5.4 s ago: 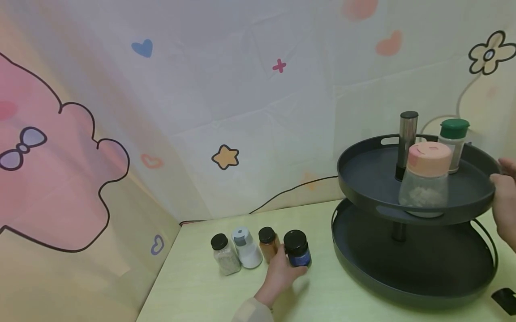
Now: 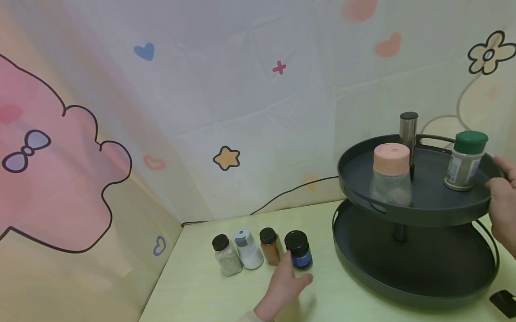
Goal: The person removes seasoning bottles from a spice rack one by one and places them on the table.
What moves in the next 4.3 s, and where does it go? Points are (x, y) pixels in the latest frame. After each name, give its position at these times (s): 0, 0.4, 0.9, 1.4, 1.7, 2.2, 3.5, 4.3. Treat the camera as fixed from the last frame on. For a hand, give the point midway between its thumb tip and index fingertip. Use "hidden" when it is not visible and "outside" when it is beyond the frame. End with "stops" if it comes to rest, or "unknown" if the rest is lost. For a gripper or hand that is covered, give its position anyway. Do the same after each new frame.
left hand: (300, 255) (308, 254) (318, 237) (324, 218) (330, 212) (340, 200) (362, 178) (379, 185)

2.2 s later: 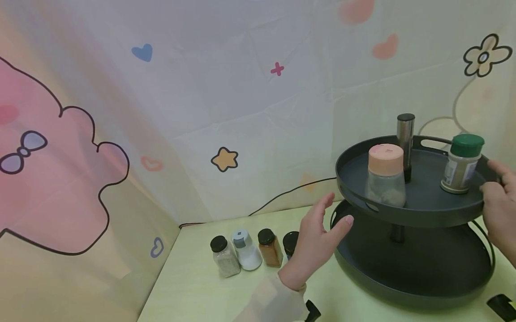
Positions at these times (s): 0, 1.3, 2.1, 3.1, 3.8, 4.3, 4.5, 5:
clear shaker bottle with pink lid: (385, 176) (385, 176) (385, 177) (386, 176) (390, 176) (384, 165) (382, 162) (368, 161)
left hand: (338, 201) (360, 179) (376, 186) (383, 183) (383, 180) (380, 169) (378, 166) (367, 163)
right hand: (477, 172) (480, 170) (480, 171) (467, 174) stops

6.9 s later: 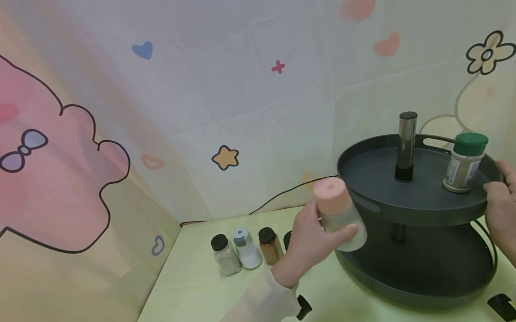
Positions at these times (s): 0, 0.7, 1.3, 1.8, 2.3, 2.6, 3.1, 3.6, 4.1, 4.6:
clear shaker bottle with pink lid: (339, 214) (324, 232) (314, 245) (303, 255) (296, 260) (293, 263) (286, 265) (278, 267) (271, 270) (263, 270)
left hand: (343, 208) (328, 225) (317, 240) (307, 248) (301, 252) (297, 254) (289, 254) (282, 257) (275, 259) (266, 260)

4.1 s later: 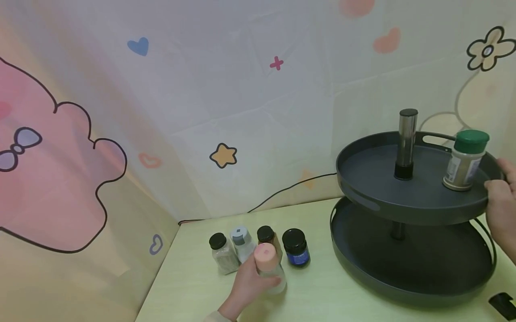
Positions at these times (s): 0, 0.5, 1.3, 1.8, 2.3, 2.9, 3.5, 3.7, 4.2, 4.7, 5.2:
clear shaker bottle with pink lid: (270, 268) (261, 269) (250, 270) (245, 270) stops
left hand: (274, 258) (265, 258) (256, 262) (251, 262) stops
right hand: (470, 166) (478, 168) (484, 168) (485, 168) (486, 169) (487, 168) (481, 167) (478, 168) (469, 174) (488, 165) (474, 155)

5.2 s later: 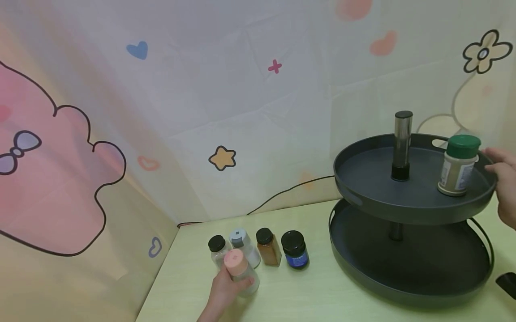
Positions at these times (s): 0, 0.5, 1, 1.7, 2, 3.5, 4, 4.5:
right hand: (472, 156) (467, 154) (474, 164) (482, 170) (478, 170) unknown

